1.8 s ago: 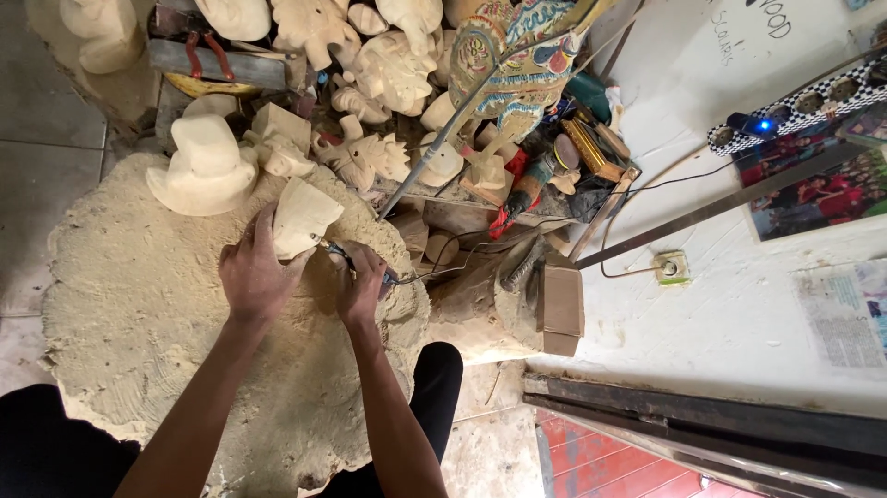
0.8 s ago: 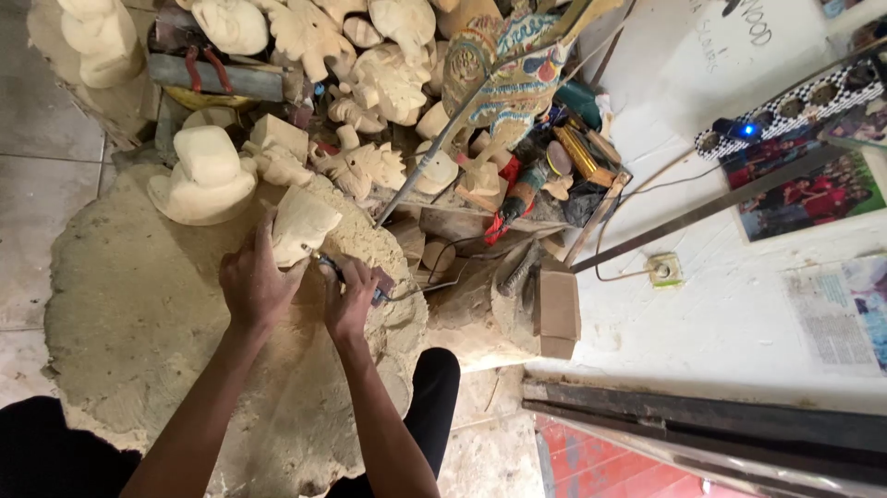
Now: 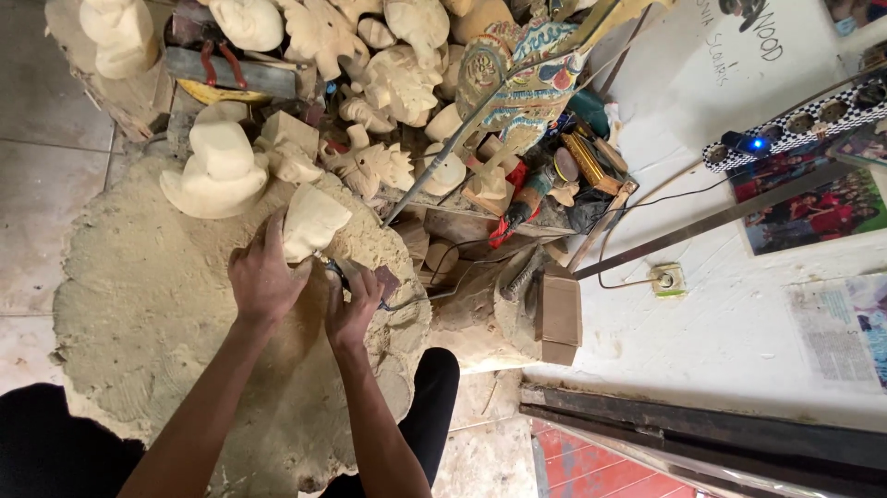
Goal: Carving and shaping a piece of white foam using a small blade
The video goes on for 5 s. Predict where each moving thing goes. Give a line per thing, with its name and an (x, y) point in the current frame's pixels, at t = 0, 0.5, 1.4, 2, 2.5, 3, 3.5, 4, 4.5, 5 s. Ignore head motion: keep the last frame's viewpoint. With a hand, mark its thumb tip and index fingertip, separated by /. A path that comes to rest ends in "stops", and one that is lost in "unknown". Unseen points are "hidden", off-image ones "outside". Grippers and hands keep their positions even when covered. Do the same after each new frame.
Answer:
small corded rotary carving tool: (345, 278) (351, 274) (357, 269) (351, 267) (347, 266) (349, 267) (348, 266) (358, 259) stops
left hand: (309, 259)/(283, 207) (321, 263)/(298, 200) (316, 264)/(303, 185) (322, 262)/(292, 187) (324, 248)/(287, 187) (330, 260)/(292, 184) (339, 262)/(299, 187) (328, 258)/(299, 185) (325, 265)/(306, 190) (317, 266)/(310, 185)
right hand: (329, 272)/(335, 266) (338, 266)/(345, 263) (343, 262)/(350, 256) (342, 267)/(348, 263) (340, 261)/(345, 257) (341, 261)/(346, 258) (339, 261)/(344, 259) (351, 254)/(354, 251) (361, 252)/(361, 249) (354, 256)/(356, 250)

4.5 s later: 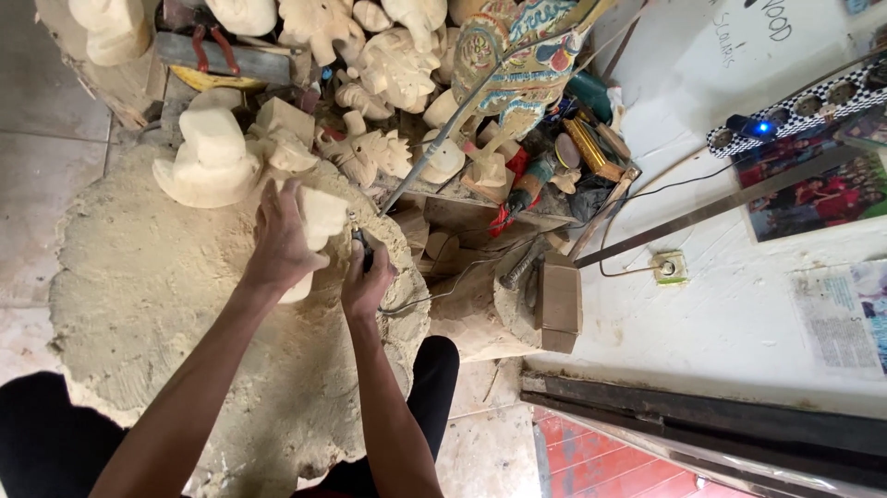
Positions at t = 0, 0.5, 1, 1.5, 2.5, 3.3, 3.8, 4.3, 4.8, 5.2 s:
right hand: (359, 242)/(359, 239) (351, 246)/(353, 241) (348, 245)/(352, 238) (348, 243)/(350, 238) (342, 253)/(344, 247) (342, 254)/(345, 251) (344, 247)/(348, 243) (352, 247)/(353, 245) (344, 257)/(348, 252) (348, 250)/(351, 247)

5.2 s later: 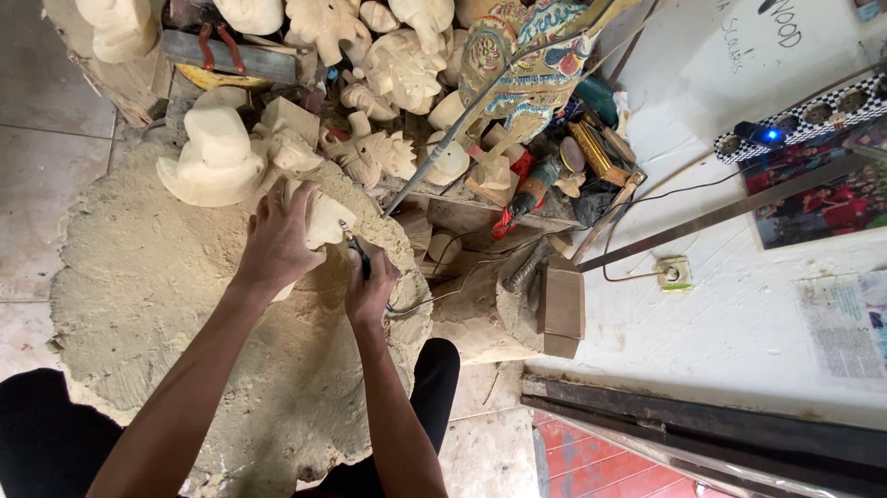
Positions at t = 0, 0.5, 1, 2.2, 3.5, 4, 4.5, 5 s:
small corded rotary carving tool: (360, 255) (347, 268) (350, 263) (363, 251) stops
right hand: (351, 250)/(354, 247) (335, 261)/(339, 255) (338, 259)/(343, 253) (352, 245)/(355, 242) stops

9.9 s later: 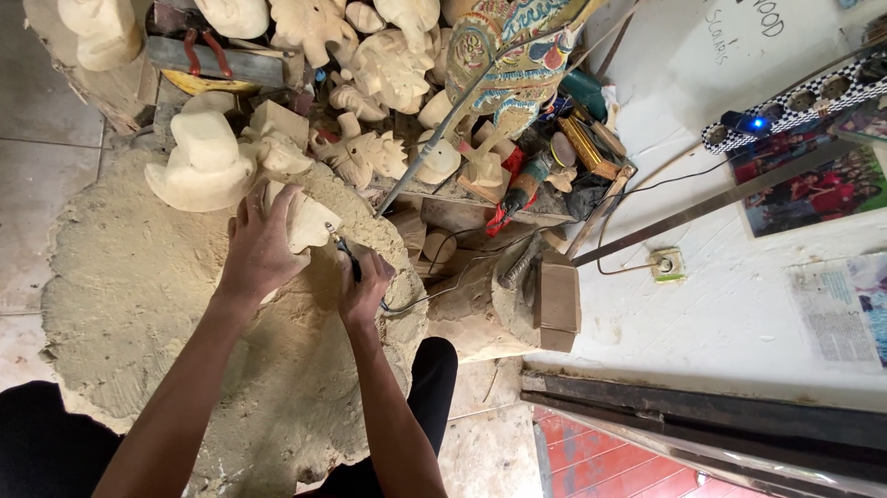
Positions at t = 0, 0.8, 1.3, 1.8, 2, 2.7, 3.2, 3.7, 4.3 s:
right hand: (345, 258)/(347, 256) (334, 255)/(340, 251) (329, 261)/(336, 257) (329, 260)/(333, 255) (334, 260)/(339, 256) (339, 253)/(342, 249) (330, 252)/(337, 248) (325, 260)/(332, 253) (343, 247)/(345, 241)

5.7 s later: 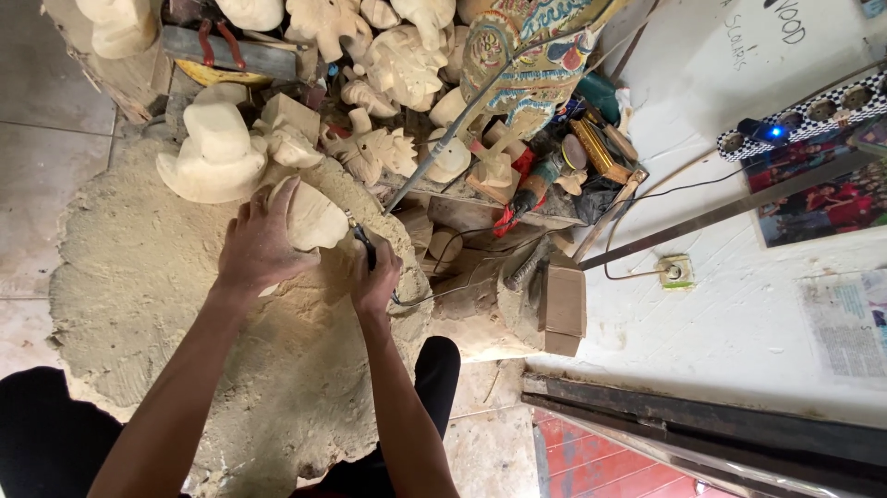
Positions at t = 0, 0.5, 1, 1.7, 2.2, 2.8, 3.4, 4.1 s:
small corded rotary carving tool: (366, 245) (360, 254) (354, 257) (342, 259) (340, 260) (357, 245) (347, 258) (342, 259)
left hand: (319, 256)/(293, 176) (311, 251)/(283, 167) (314, 254)/(285, 167) (317, 256)/(291, 172) (315, 256)/(289, 174) (314, 255)/(286, 165) (305, 249)/(275, 163) (316, 250)/(282, 170)
right hand: (357, 240)/(361, 236) (347, 250)/(354, 248) (343, 254)/(348, 248) (334, 256)/(339, 249) (334, 262)/(342, 255) (350, 246)/(354, 238) (335, 257)/(341, 252) (334, 261)/(340, 254)

